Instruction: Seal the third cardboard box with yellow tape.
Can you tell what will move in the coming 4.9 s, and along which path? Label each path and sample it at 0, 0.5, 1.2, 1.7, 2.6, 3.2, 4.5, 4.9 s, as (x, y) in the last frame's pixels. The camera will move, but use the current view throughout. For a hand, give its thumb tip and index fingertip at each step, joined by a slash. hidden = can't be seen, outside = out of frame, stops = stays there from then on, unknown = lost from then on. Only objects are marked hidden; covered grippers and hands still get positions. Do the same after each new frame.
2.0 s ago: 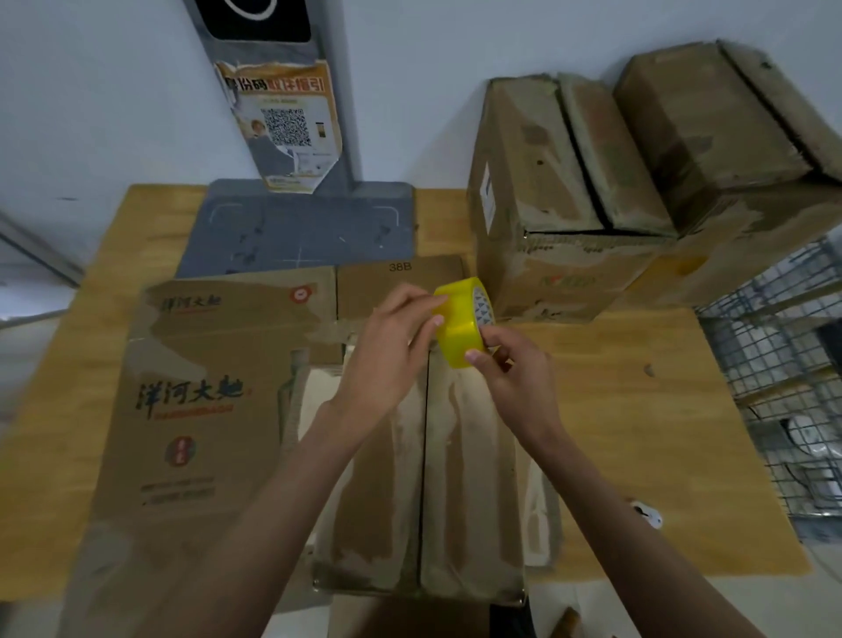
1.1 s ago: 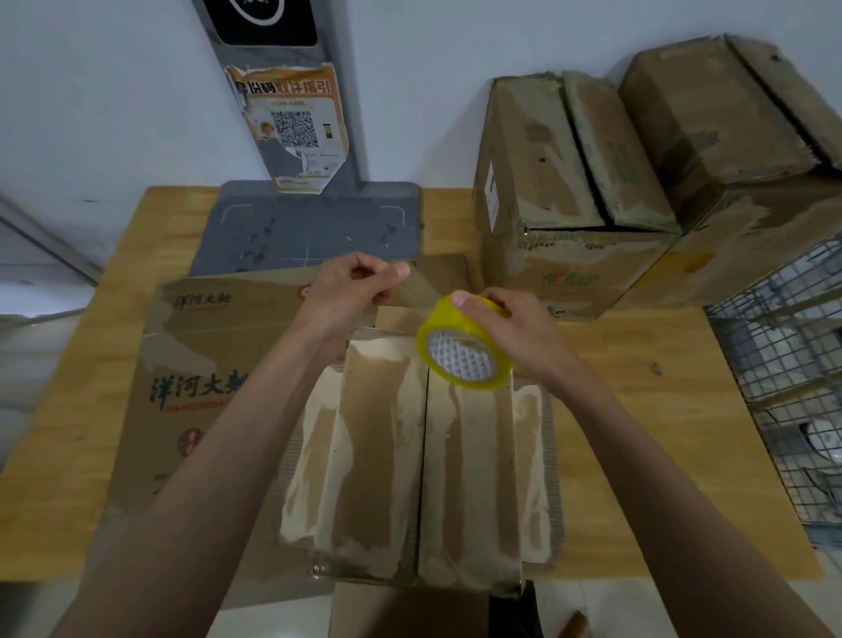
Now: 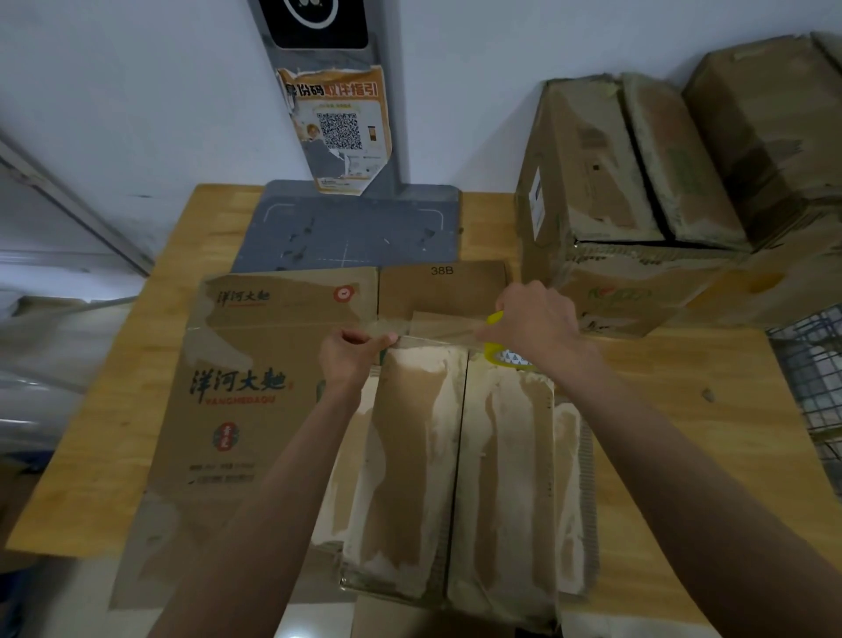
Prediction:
yellow tape roll: (505, 342) (523, 335) (552, 342) (567, 347) (604, 370) (572, 388) (575, 386) (565, 382)
small white box cutter: (692, 551) (692, 551) (692, 551) (692, 551) (692, 551) hidden (619, 393) (603, 378)
left hand: (396, 334)/(369, 340) (394, 335)/(360, 326) (439, 378)/(411, 328) (469, 381)/(436, 327) (513, 390)/(488, 336) (562, 410)/(528, 348) (586, 370)/(584, 369) (584, 363)/(584, 367)
right hand: (478, 322)/(504, 310) (526, 357)/(544, 319) (583, 355)/(574, 324) (603, 357)/(585, 315) (639, 391)/(619, 349) (584, 402)/(590, 372) (601, 390)/(610, 390) (583, 373)/(593, 378)

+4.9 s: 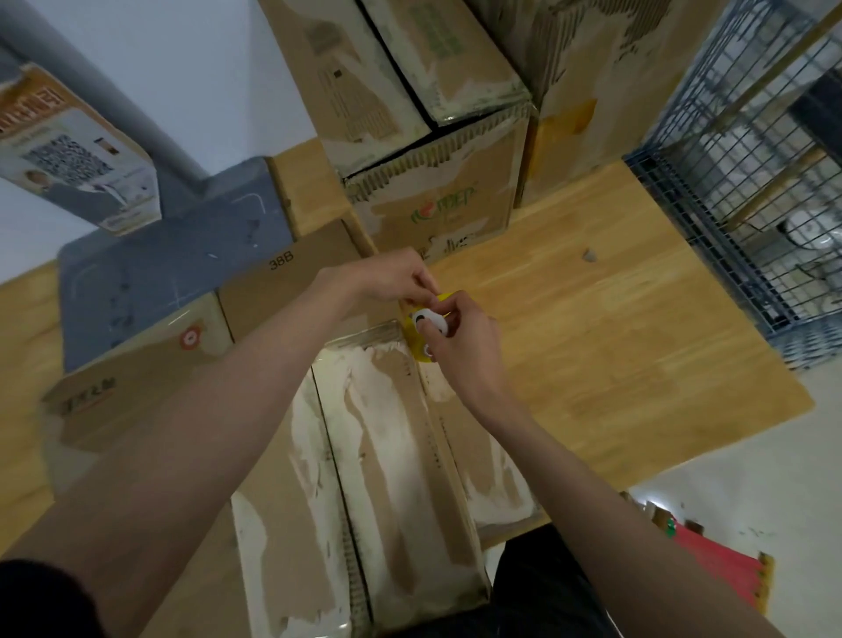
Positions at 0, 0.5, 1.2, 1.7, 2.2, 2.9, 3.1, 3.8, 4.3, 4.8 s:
yellow tape roll: (426, 329) (420, 331) (443, 322) (449, 324) (477, 323) (460, 422) (465, 440) (502, 376) (522, 316) (509, 329)
small white box cutter: (432, 322) (425, 323) hidden hidden hidden (554, 375) stops
left hand: (435, 300)/(440, 302) (429, 296)/(437, 305) (436, 303)/(441, 296) (415, 325)/(403, 334) (454, 294)/(428, 286) (435, 358)/(441, 365) (438, 365)/(441, 377) (480, 339)/(476, 306) (364, 334)/(371, 334) (339, 385)/(331, 350)
right hand: (423, 319)/(436, 319) (421, 330)/(426, 323) (518, 363)/(530, 321) (472, 329)/(456, 291) (487, 350)/(499, 311) (440, 419)/(474, 400) (461, 418)/(474, 366) (505, 365)/(516, 358) (527, 338)/(513, 319) (384, 340)/(384, 326)

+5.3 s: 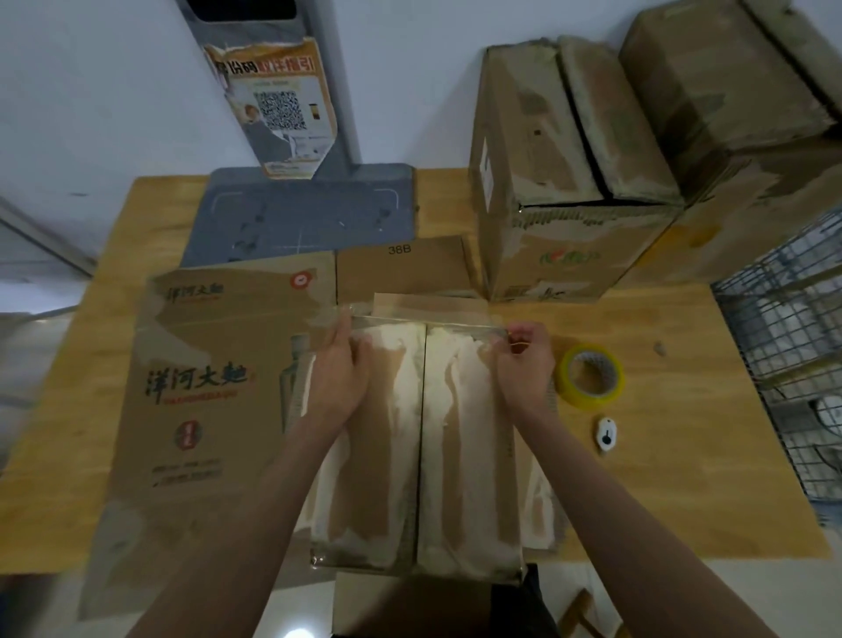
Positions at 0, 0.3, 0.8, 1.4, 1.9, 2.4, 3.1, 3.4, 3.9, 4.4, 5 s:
small cardboard box with torn pale patches: (421, 445) (421, 445) (422, 445) (423, 452) (422, 458) (422, 457) (421, 449) (408, 423) (404, 417) (391, 424) (387, 426)
left hand: (362, 337)/(343, 307) (351, 321)/(347, 321) (349, 316)/(351, 298) (358, 318)/(362, 310) (358, 325)/(350, 327) (426, 336)/(430, 336) (357, 321)/(357, 315) (336, 297)/(337, 292) (397, 301)/(399, 299) (378, 496)/(385, 479) (377, 536)/(370, 542)
right hand: (497, 335)/(509, 330) (507, 325)/(511, 332) (505, 327)/(519, 322) (505, 325)/(498, 321) (502, 331)/(501, 334) (438, 335)/(434, 336) (493, 328)/(492, 327) (479, 299)/(474, 298) (415, 299)/(413, 297) (439, 474)/(442, 455) (446, 534)/(457, 542)

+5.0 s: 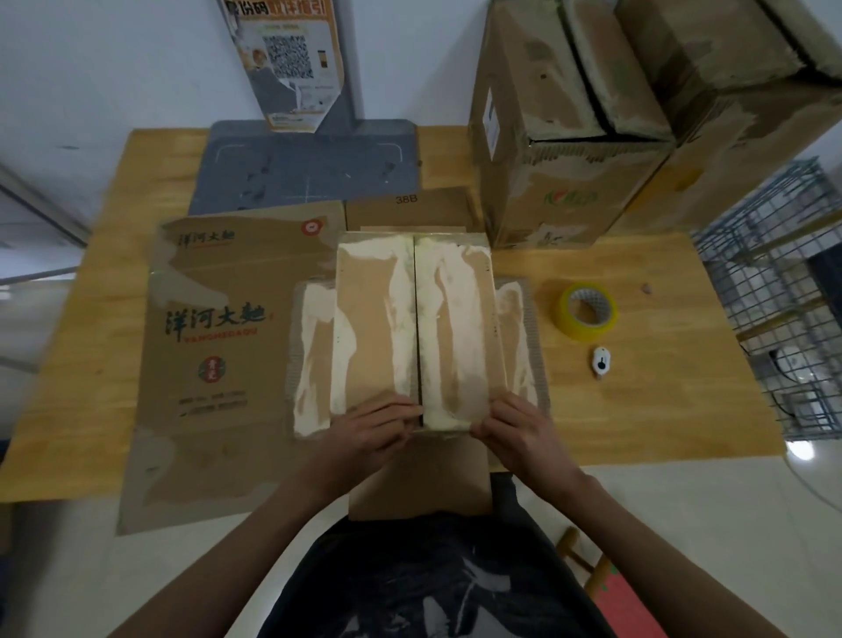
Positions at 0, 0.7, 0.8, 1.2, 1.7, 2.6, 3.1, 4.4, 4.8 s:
small cardboard box with torn pale patches: (417, 335) (416, 324) (418, 322) (418, 339) (381, 202) (389, 226) (387, 198) (379, 229) (345, 224)
left hand: (411, 431)/(404, 437) (343, 411)/(337, 404) (344, 341)/(341, 337) (359, 219)/(344, 224) outside (297, 128)/(289, 154) (325, 225)/(302, 205) (286, 103)/(322, 159) (292, 203)/(262, 168)
right hand: (473, 425)/(483, 433) (497, 383)/(506, 391) (507, 317)/(509, 319) (481, 214)/(474, 247) outside (454, 121)/(443, 157) (467, 227)/(477, 203) (518, 251)/(524, 243) (423, 274)/(417, 247)

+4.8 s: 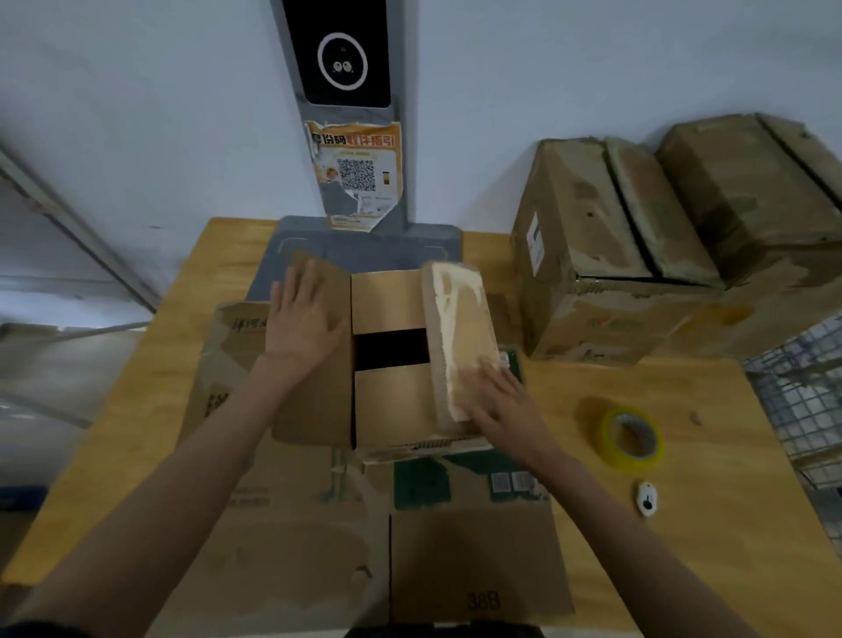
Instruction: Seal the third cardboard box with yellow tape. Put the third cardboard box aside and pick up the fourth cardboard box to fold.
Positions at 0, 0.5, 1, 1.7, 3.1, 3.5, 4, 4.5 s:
small cardboard box with torn pale patches: (397, 362) (421, 356) (465, 284) (477, 227) (485, 291) stops
printed cardboard box with green panel: (362, 480) (362, 480) (362, 480) (362, 480) (361, 428) (353, 415) (343, 377) (348, 420)
left hand: (345, 317)/(323, 282) (396, 410)/(360, 351) (431, 327)/(404, 300) (446, 253)/(411, 230) (354, 623)/(369, 563) (296, 511)/(308, 480) (285, 465)/(288, 439) (302, 533)/(309, 495)
right hand: (465, 402)/(460, 370) (464, 420)/(498, 376) (499, 341)/(520, 318) (500, 255)/(521, 238) (564, 580)/(562, 582) (644, 503)/(616, 525) (578, 458)/(592, 439) (640, 519)/(635, 497)

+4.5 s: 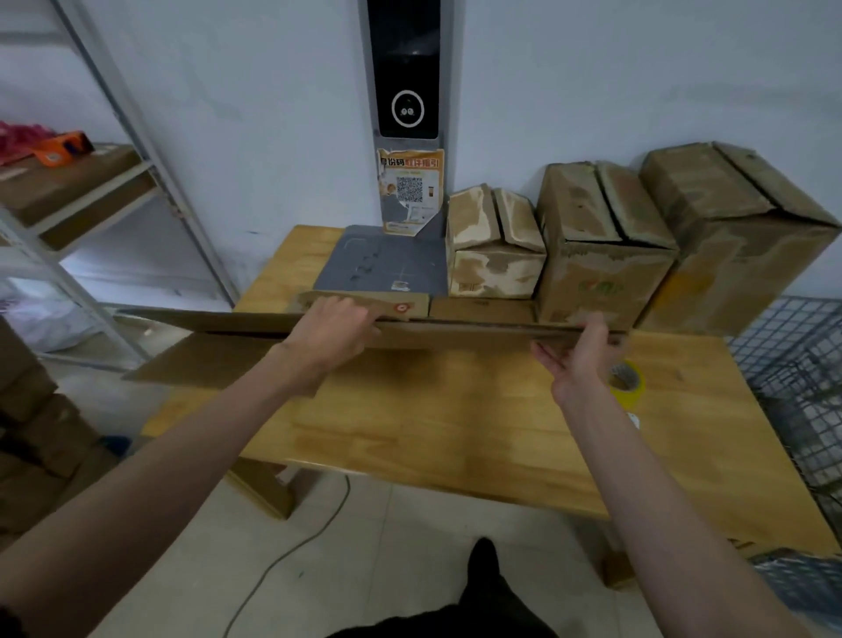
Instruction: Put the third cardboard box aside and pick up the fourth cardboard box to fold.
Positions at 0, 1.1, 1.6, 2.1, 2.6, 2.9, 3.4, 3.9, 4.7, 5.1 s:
printed cardboard box with green panel: (395, 332) (411, 406) (413, 410) (405, 376) (422, 286) (434, 255) (458, 255) (474, 283) (479, 278) (491, 277)
left hand: (376, 322)/(380, 309) (385, 446)/(375, 439) (388, 434)/(369, 437) (420, 331)/(389, 333) (399, 146)/(369, 151) (398, 59)/(363, 73) (392, 31)/(363, 30) (411, 98)/(382, 90) (355, 140)/(334, 100) (487, 177)/(466, 151)
right hand: (577, 322)/(582, 328) (584, 439)/(587, 463) (573, 497)/(592, 489) (536, 445)/(576, 443) (690, 246)/(690, 245) (623, 221)/(634, 197) (692, 65)/(701, 54) (650, 124)/(655, 117) (686, 143)/(682, 141) (697, 137)/(694, 134)

